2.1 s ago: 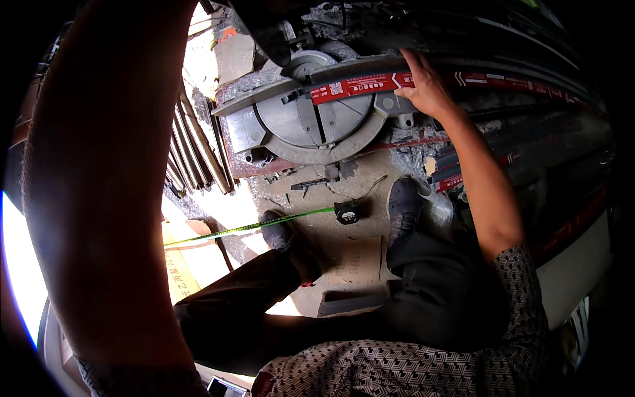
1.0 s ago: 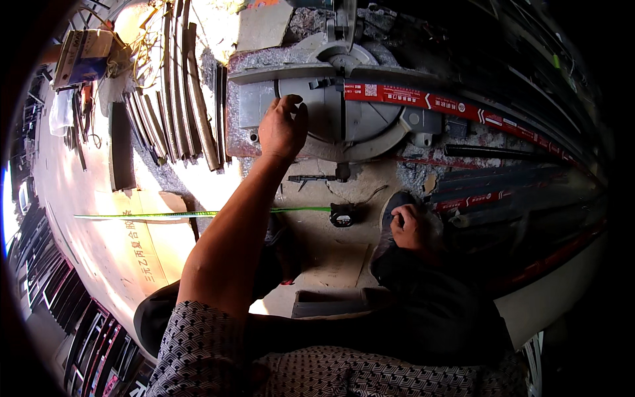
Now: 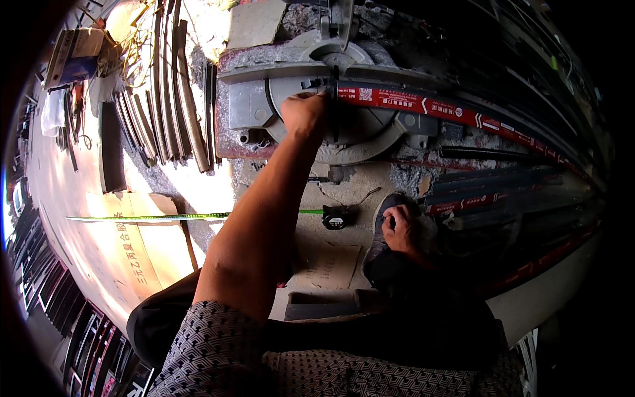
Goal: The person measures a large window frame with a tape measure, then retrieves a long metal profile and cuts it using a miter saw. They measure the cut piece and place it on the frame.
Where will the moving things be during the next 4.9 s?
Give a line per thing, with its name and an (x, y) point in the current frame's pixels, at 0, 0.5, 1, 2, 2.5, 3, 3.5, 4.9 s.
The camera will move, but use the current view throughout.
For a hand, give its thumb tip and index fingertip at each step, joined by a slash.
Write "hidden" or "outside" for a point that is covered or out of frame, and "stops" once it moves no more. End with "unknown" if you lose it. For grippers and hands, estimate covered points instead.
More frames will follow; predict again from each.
long dark metal profile with red label film: (468, 117) (468, 117) (468, 117) (468, 117) (468, 117) (468, 117) (468, 117) (486, 120)
small dark metal offcut: (313, 83) (313, 83) (306, 88) (336, 155) (378, 218) hidden hidden hidden
left hand: (326, 96)/(321, 101) (305, 102)/(294, 103) (310, 97)/(301, 82) (333, 157)/(333, 150) (371, 219)/(371, 207) (333, 225)/(329, 219) (248, 224)/(244, 221) (217, 199)/(220, 202)
right hand: (390, 216)/(389, 214) (389, 215)/(388, 213) (389, 217)/(389, 213) (378, 204)/(378, 202) (387, 206)/(378, 210) (525, 95)/(502, 78) (444, 201)/(438, 201) (478, 111)/(469, 115)

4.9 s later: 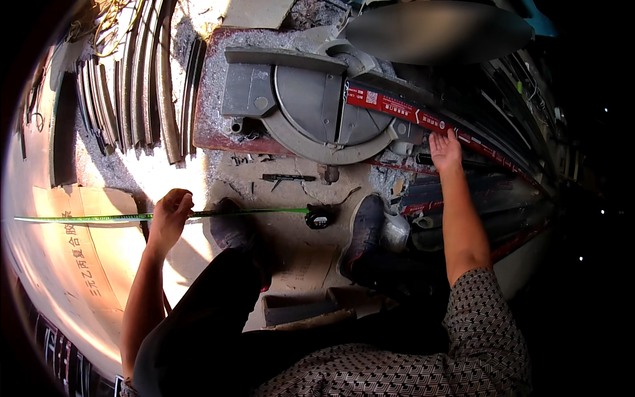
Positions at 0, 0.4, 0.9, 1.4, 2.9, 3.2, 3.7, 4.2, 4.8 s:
long dark metal profile with red label film: (458, 135) (457, 135) (465, 135) (429, 134) (307, 106) (290, 104) (271, 99) (214, 101) (205, 99)
left hand: (190, 196)/(192, 199) (192, 192)/(195, 195) (204, 184)/(207, 187) (237, 172)/(241, 172) (110, 112)/(117, 114) (88, 118)/(97, 118) (156, 101)/(175, 101) (170, 100)/(184, 103) (120, 107)/(136, 105)
right hand: (452, 127)/(442, 128) (448, 122)/(442, 120) (452, 124)/(450, 122) (414, 118)/(414, 117) (448, 136)/(437, 128) (449, 137)/(442, 131) (395, 116)/(383, 112) (300, 102)/(285, 96) (403, 119)/(392, 113)

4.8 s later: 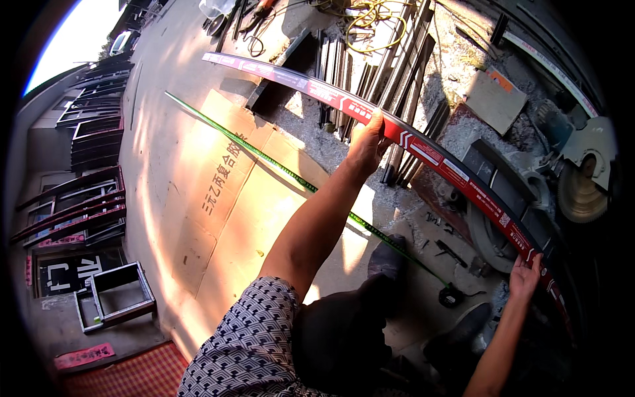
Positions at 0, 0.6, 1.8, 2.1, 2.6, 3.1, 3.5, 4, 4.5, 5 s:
long dark metal profile with red label film: (427, 152) (416, 146) (410, 146) (430, 161) (435, 163) stops
black tape measure with green blade: (450, 296) (450, 296) (450, 296) (450, 296) (450, 292) (450, 292) (472, 304) (503, 300) (514, 300) (519, 294)
left hand: (378, 111)/(388, 119) (435, 151)/(442, 163) (417, 144)/(427, 156) (418, 146)/(422, 161) (371, 146)/(377, 153) (296, 181)/(299, 185) (298, 170)/(308, 171) (304, 148)/(312, 146) (329, 131)/(339, 131) (334, 129)/(343, 128)
right hand: (540, 254)/(535, 246) (505, 206)/(493, 196) (485, 225)/(476, 218) (451, 285)/(450, 285) (439, 302)/(458, 285) (442, 300)/(457, 279) (468, 311)/(472, 292) (498, 304)/(501, 290) (509, 304)/(511, 291) (515, 297)/(518, 286)

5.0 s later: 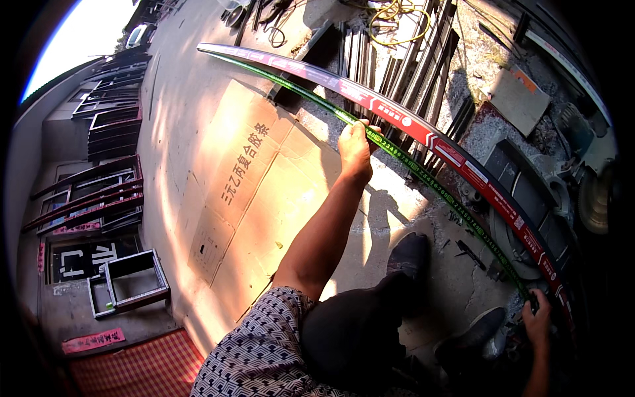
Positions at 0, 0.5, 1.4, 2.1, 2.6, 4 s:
black tape measure with green blade: (533, 302) (531, 297) (534, 287) (545, 272) (550, 264) (554, 266)
left hand: (359, 121)/(367, 121) (357, 119)/(365, 118) (369, 117)/(376, 118) (379, 118)/(385, 122) (394, 134)/(398, 133) (508, 265)/(535, 242)
right hand: (529, 304)/(532, 293) (528, 298)/(529, 287) (530, 288)/(533, 277) (536, 279)/(540, 268) (537, 262)/(542, 255) (536, 251)/(543, 244)

